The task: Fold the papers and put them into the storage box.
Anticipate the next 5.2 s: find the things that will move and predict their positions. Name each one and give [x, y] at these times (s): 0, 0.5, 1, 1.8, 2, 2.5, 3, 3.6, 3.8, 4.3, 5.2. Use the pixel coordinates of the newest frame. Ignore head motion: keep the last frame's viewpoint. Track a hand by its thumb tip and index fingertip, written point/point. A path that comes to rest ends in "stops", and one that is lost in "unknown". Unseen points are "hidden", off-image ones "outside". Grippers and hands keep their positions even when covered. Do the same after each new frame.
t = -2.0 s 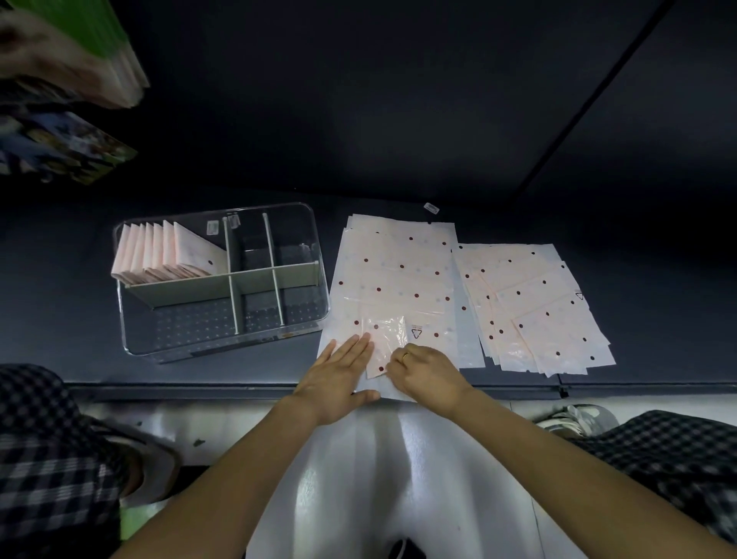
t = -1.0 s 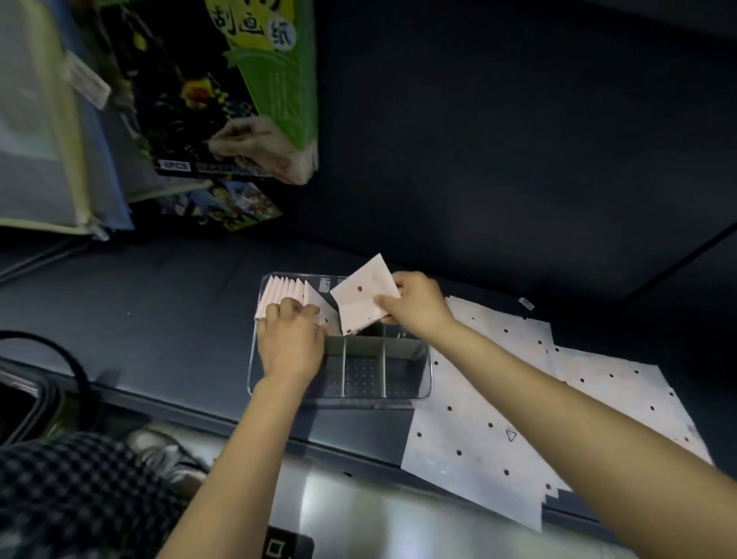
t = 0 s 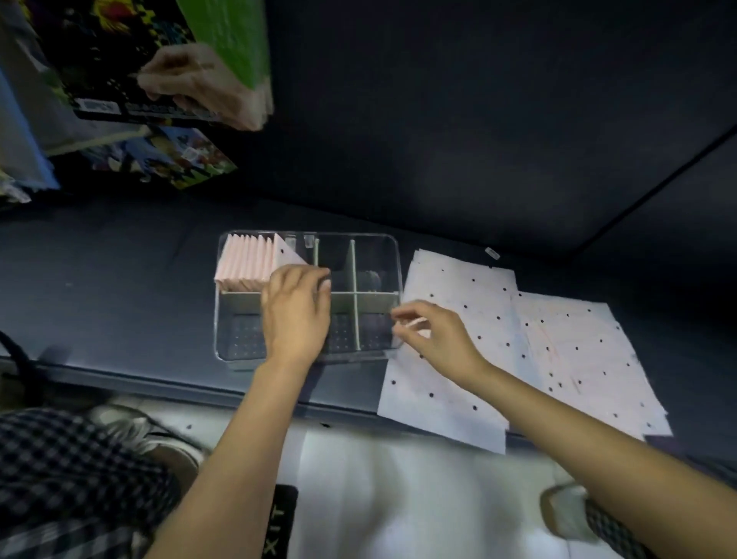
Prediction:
pink polka-dot paper: [458, 346] [458, 346] [476, 374] [460, 359] [458, 360] [459, 360] [460, 360] [458, 362] [459, 361] [460, 378] [463, 392]
left hand: [321, 282]/[324, 274] [420, 455]/[431, 403] [462, 436]/[457, 435] [448, 451]/[447, 400] [440, 442]/[439, 392] [444, 450]/[440, 396] [447, 443]/[447, 391] [447, 439]/[446, 388] [451, 423]/[442, 378] [440, 397]/[440, 358] [450, 458]/[453, 395]
right hand: [393, 330]/[389, 313] [491, 448]/[487, 430] [537, 433]/[543, 441] [494, 319]/[489, 322] [494, 317]/[487, 319] [497, 315]/[497, 309] [471, 430]/[477, 389] [486, 413]/[486, 406] [499, 417]/[490, 404] [492, 362]/[489, 368] [463, 403]/[480, 368]

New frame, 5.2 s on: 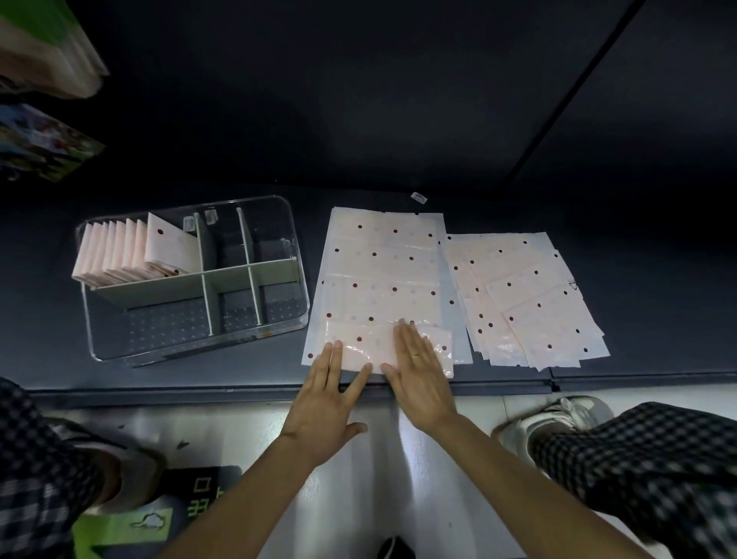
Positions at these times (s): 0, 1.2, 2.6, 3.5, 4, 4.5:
pink polka-dot paper: [386, 349] [381, 368] [356, 346] [341, 303] [253, 258] [180, 227]
left hand: [373, 417]/[369, 355] [366, 424]/[371, 384] [352, 399]/[351, 362] [329, 315]/[333, 311] [229, 258]/[240, 275] [141, 253]/[151, 238]
right hand: [385, 361]/[400, 322] [393, 380]/[392, 380] [375, 338]/[384, 330] [374, 275]/[374, 297] [253, 249]/[255, 249] [191, 215]/[199, 215]

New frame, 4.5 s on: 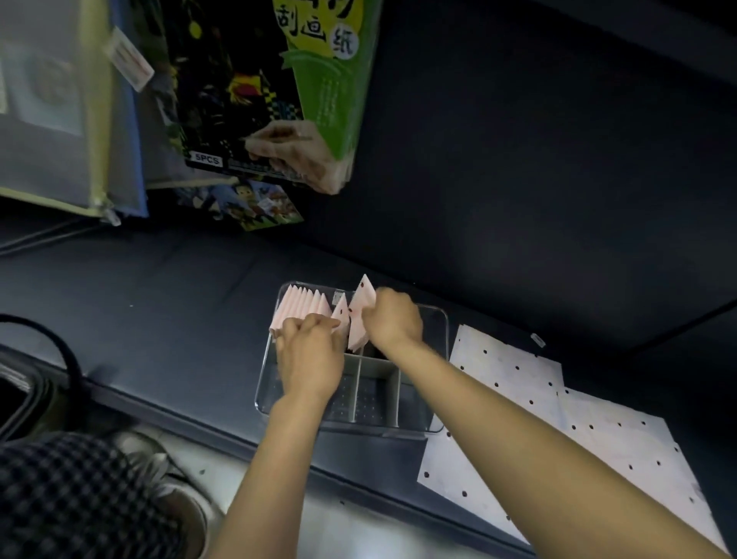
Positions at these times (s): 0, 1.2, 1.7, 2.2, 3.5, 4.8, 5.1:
pink polka-dot paper: [362, 312] [345, 325] stops
pink polka-dot paper: [501, 398] [501, 398] [505, 435] [497, 449] stops
left hand: [331, 327]/[335, 314] [470, 486]/[474, 466] [458, 539]/[468, 494] [437, 557]/[452, 516] [480, 558]/[483, 498] [465, 540]/[459, 480] [477, 531]/[461, 480]
right hand: [374, 306]/[376, 305] outside/[519, 507] outside outside/[532, 552] [504, 402]/[500, 403] [514, 522]/[517, 509] [529, 519]/[529, 518]

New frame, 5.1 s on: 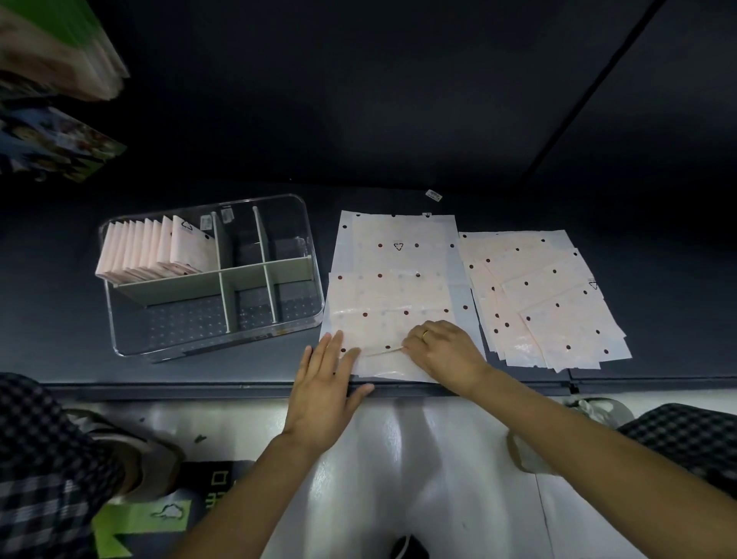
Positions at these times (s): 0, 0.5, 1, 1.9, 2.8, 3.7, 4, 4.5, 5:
pink polka-dot paper: [388, 315] [400, 329] [387, 333] [404, 336] [407, 352] [386, 342] stops
left hand: [371, 383]/[355, 347] [374, 357]/[380, 332] [386, 385]/[378, 346] [380, 357]/[366, 313] [399, 404]/[398, 356] [369, 368]/[360, 343] [398, 391]/[384, 337] [396, 406]/[380, 344] [376, 402]/[366, 335]
right hand: [427, 358]/[423, 357] [421, 313]/[422, 317] [412, 306]/[402, 294] [434, 321]/[431, 295] [431, 368]/[427, 365] [402, 353]/[410, 365] [402, 352]/[416, 366] [379, 413]/[388, 362] [404, 383]/[405, 370]

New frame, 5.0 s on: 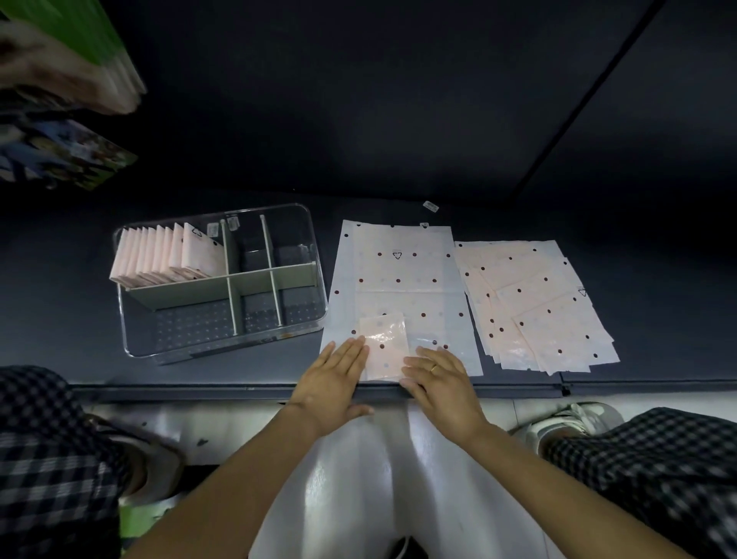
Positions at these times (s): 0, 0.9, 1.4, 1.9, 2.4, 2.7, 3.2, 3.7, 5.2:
pink polka-dot paper: [383, 346] [368, 300] [223, 216] [196, 241] [207, 239] [191, 239] [203, 251] stops
pink polka-dot paper: [398, 295] [398, 295] [398, 295] [398, 295] [398, 295] [398, 295] [398, 295] [398, 295] [396, 318]
left hand: [377, 403]/[367, 339] [364, 330]/[364, 324] [185, 254]/[184, 239] [179, 260]/[179, 244] [168, 270]/[177, 261] [168, 258]/[172, 246] [247, 255]/[250, 253] [376, 399]/[377, 352] [402, 403]/[392, 351]
right hand: [404, 385]/[404, 373] [387, 271]/[386, 276] [236, 207]/[239, 211] [210, 242]/[213, 241] [208, 240]/[214, 246] [192, 244]/[201, 263] [366, 302]/[365, 285] [437, 404]/[430, 385] [398, 342]/[390, 319]

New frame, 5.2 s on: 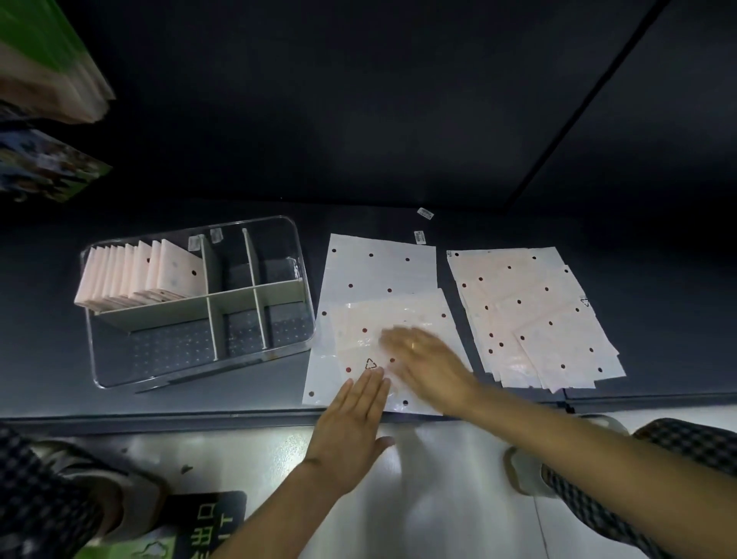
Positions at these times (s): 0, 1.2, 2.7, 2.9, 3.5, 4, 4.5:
pink polka-dot paper: [389, 337] [392, 347] [400, 364] [399, 360] [393, 356] [386, 387] [380, 361]
left hand: [396, 428]/[385, 373] [369, 413]/[362, 386] [389, 422]/[378, 363] [388, 423]/[389, 370] [389, 412]/[385, 367] [352, 421]/[370, 398] [362, 375]/[355, 359]
right hand: [391, 362]/[383, 337] [449, 404]/[429, 395] [413, 388]/[423, 342] [439, 352]/[446, 324] [426, 354]/[434, 354] [430, 396]/[419, 395] [398, 369]/[401, 379]

